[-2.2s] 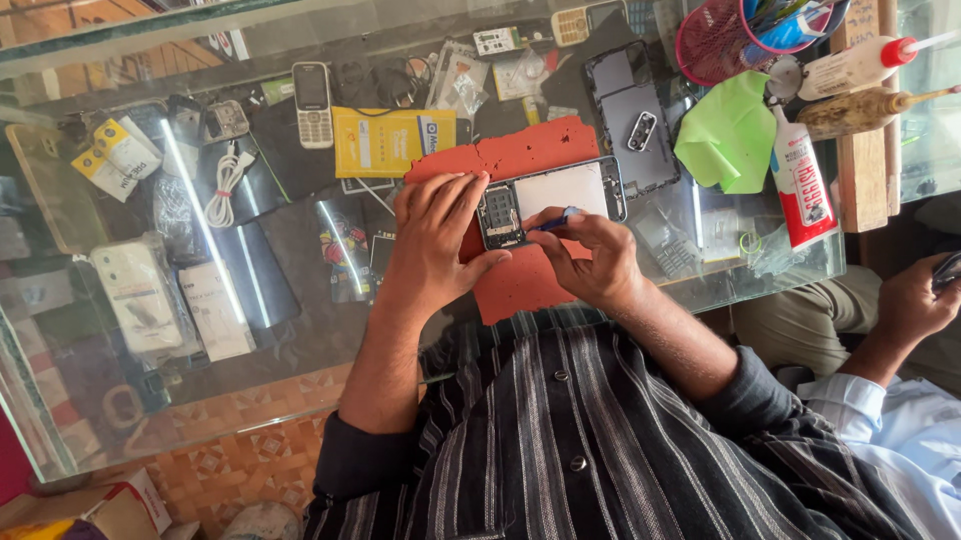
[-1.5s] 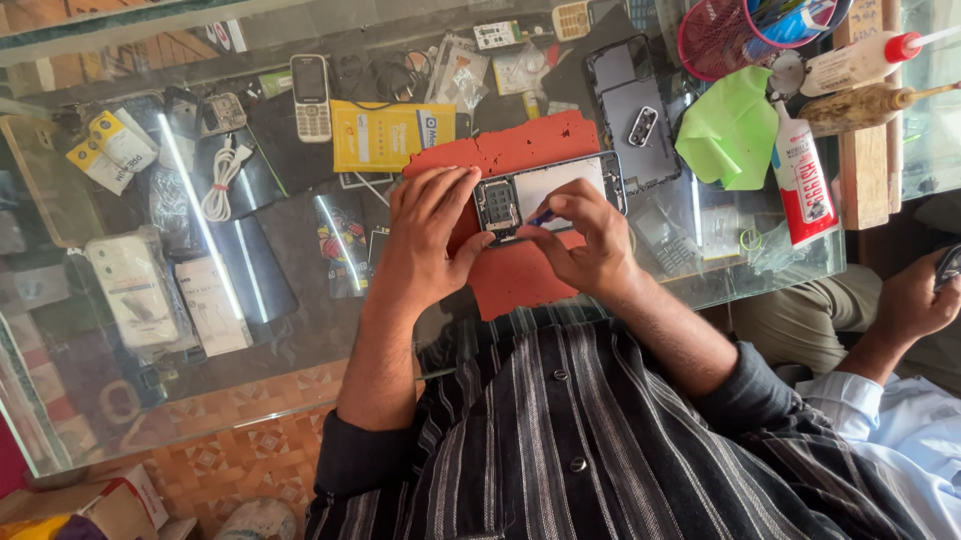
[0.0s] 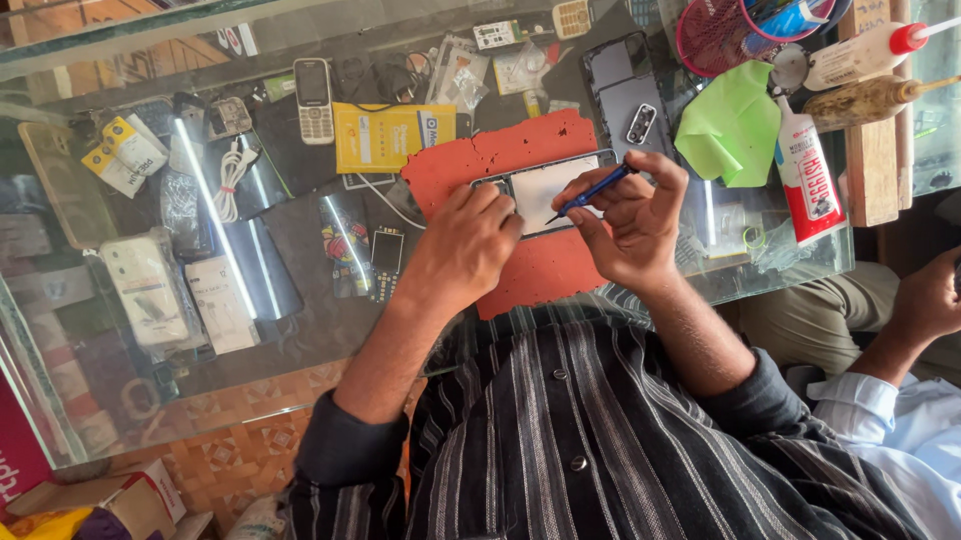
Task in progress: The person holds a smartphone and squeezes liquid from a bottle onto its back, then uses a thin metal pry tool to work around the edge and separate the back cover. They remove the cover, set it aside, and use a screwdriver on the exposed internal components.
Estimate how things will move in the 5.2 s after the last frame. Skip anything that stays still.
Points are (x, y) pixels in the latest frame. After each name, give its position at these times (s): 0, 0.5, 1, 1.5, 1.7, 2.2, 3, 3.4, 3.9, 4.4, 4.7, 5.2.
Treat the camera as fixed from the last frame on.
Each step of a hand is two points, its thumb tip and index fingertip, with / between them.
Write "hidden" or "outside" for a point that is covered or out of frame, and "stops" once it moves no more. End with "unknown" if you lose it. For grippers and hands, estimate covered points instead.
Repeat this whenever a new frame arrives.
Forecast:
blue precision screwdriver: (596, 189) (613, 175) (544, 182) (532, 191) (525, 198) (517, 193) (531, 185) (572, 151) (710, 110) (712, 111) (728, 99) (623, 158)
left hand: (504, 236)/(505, 230) (506, 225)/(501, 224) (470, 225)/(456, 214) (473, 220)/(460, 209) (473, 220)/(464, 208) (471, 225)/(464, 209) (475, 225)/(476, 213) (494, 212)/(493, 202) (597, 163)/(599, 149) (585, 161)/(596, 142) (500, 184)/(501, 167) (515, 261)/(484, 203)
right hand: (574, 215)/(630, 160) (591, 196)/(653, 133) (529, 203)/(569, 162) (523, 207)/(539, 182) (509, 215)/(513, 201) (515, 199)/(520, 165) (519, 204)/(543, 155) (556, 174)/(617, 108) (682, 123)/(703, 97) (685, 121)/(698, 102) (704, 113)/(715, 99) (617, 167)/(620, 156)

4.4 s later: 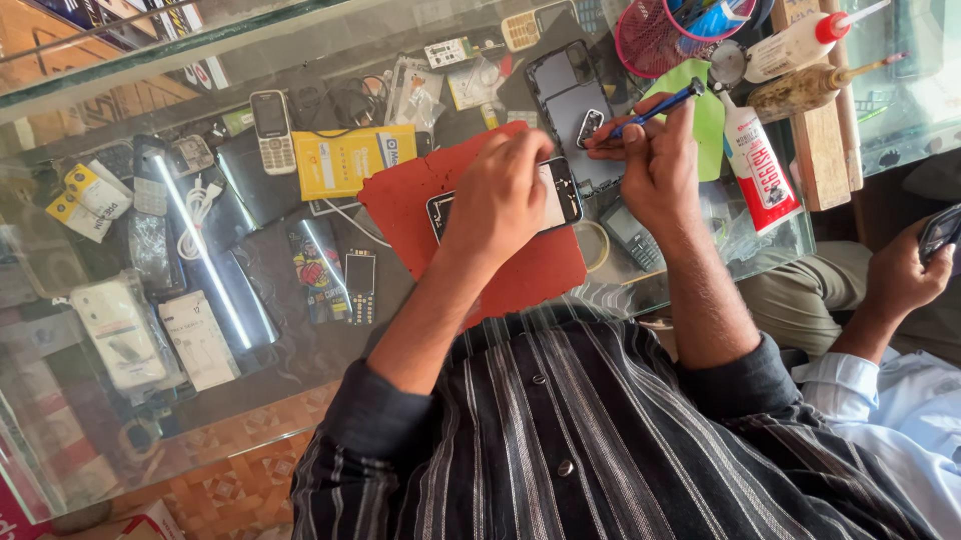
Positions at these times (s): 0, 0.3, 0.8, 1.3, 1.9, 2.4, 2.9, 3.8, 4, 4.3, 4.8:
blue precision screwdriver: (655, 111) (666, 99) (572, 164) (528, 207) (521, 225) (528, 200) (525, 213) (540, 187) (534, 198) (532, 211) (518, 235)
left hand: (535, 170)/(542, 152) (452, 201)/(450, 184) (477, 274)/(441, 220) (469, 262)/(446, 227) (470, 259)/(447, 224) (470, 259)/(447, 224) (469, 259)/(446, 226) (469, 241)/(463, 219) (463, 244)/(461, 227) (469, 251)/(444, 230) (470, 247)/(443, 230)
right hand: (631, 123)/(641, 104) (646, 114)/(654, 100) (567, 174)/(568, 163) (512, 216)/(518, 204) (507, 227)/(509, 219) (515, 202)/(520, 192) (510, 215)/(515, 206) (535, 187)/(540, 178) (525, 202)/(533, 190) (520, 217)/(528, 204) (504, 231)/(505, 226)

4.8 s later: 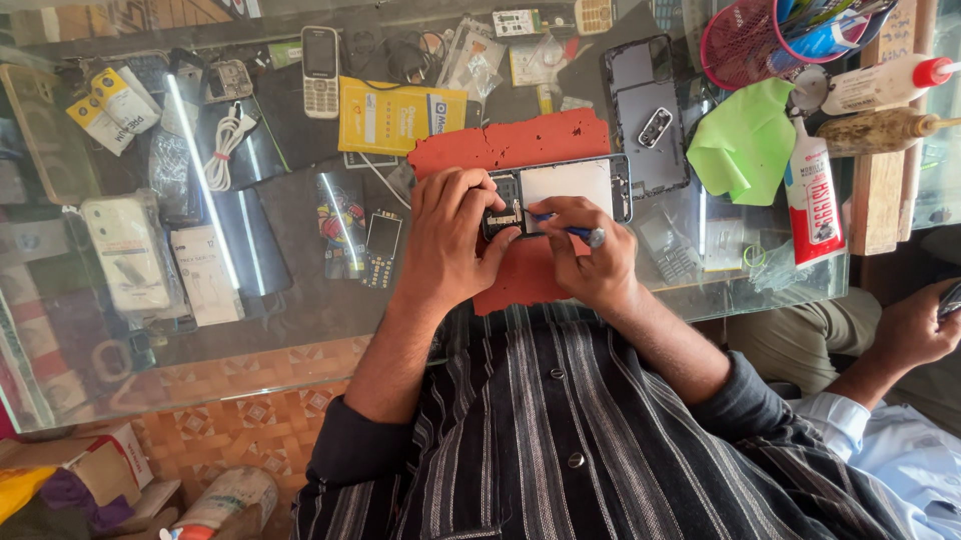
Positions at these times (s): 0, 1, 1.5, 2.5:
blue precision screwdriver: (568, 226) (586, 225) (698, 149) (512, 167)
left hand: (515, 230)/(493, 208) (536, 235)/(533, 231) (524, 253)/(488, 188) (507, 255)/(471, 172)
right hand: (552, 221)/(558, 216) (552, 238)/(559, 236) (688, 151)/(684, 144) (512, 184)/(537, 152)

